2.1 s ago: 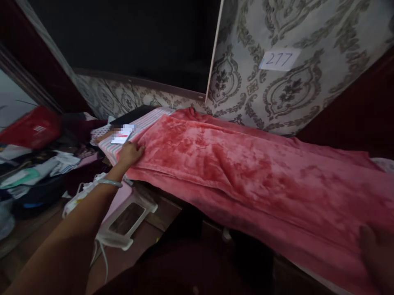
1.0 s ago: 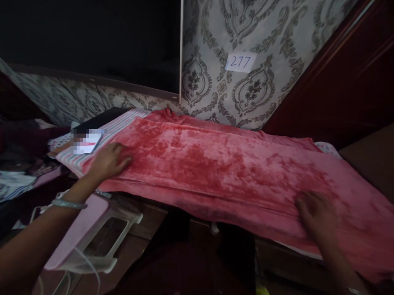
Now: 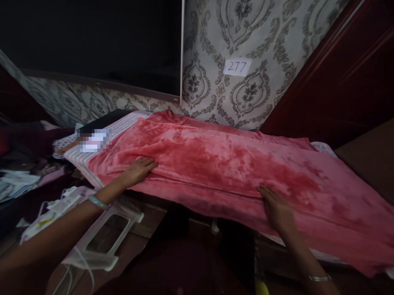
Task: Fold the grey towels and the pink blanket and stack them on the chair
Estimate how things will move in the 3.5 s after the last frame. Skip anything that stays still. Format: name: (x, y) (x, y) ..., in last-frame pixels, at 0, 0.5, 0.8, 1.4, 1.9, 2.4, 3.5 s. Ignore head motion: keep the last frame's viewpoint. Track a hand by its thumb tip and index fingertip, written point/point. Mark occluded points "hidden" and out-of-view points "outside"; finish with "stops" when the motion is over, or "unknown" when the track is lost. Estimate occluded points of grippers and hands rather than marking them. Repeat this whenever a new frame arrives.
pink plush blanket: (220, 166) (218, 163) (214, 166) (212, 164) (209, 157) (207, 152) (212, 159)
left hand: (149, 166)/(157, 165) (122, 164)/(131, 158) (113, 172)/(125, 163) (104, 176)/(115, 168) (135, 162)/(137, 155) (140, 125)/(142, 120) (141, 119)/(139, 120)
right hand: (265, 197)/(255, 187) (264, 198)/(256, 189) (265, 200)/(257, 189) (266, 201)/(259, 187) (226, 188)/(219, 176) (203, 177)/(196, 168) (194, 175)/(189, 165)

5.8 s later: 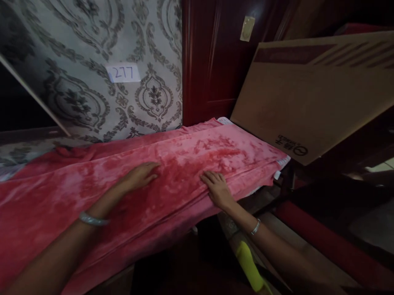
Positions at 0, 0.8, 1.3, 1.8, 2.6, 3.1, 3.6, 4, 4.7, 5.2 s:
pink plush blanket: (132, 193) (155, 173) (173, 166) (184, 159) (196, 160) (194, 164) (194, 161) (194, 158) (195, 163) (196, 156)
left hand: (158, 174)/(162, 168) (180, 138)/(178, 140) (184, 133)/(179, 137) (197, 130)/(194, 131) (208, 127)/(206, 129) (207, 128)/(205, 131) (206, 127)/(203, 130) (208, 127)/(204, 131) (208, 128)/(205, 130) (206, 125)/(202, 128)
right hand: (211, 188)/(199, 178) (214, 190)/(204, 181) (221, 181)/(214, 171) (240, 176)/(230, 166) (250, 134)/(248, 131) (233, 125)/(233, 126) (232, 122)/(232, 124) (232, 121)/(233, 123) (225, 128)/(224, 123) (220, 124)/(223, 124)

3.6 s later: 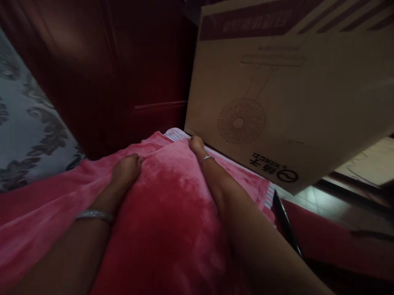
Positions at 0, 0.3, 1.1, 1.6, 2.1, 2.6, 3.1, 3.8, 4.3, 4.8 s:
pink plush blanket: (120, 242) (119, 236) (115, 260) (120, 236) (118, 235) (106, 256) (105, 251) outside outside outside
left hand: (141, 159)/(140, 163) (144, 158)/(141, 164) (143, 160)/(141, 164) (139, 157)/(135, 161) (140, 156)/(135, 160) (138, 156)/(135, 156) (215, 183)/(214, 169) (173, 200)/(178, 181) (79, 199)/(84, 191) unknown
right hand: (188, 140)/(189, 142) (188, 139)/(190, 140) (177, 154)/(175, 144) (166, 149)/(173, 146) (184, 161)/(186, 153) (224, 191)/(232, 176) (228, 193)/(229, 178) stops

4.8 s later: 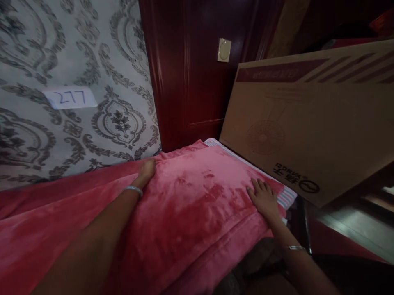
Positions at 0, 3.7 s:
pink plush blanket: (132, 229) (122, 243)

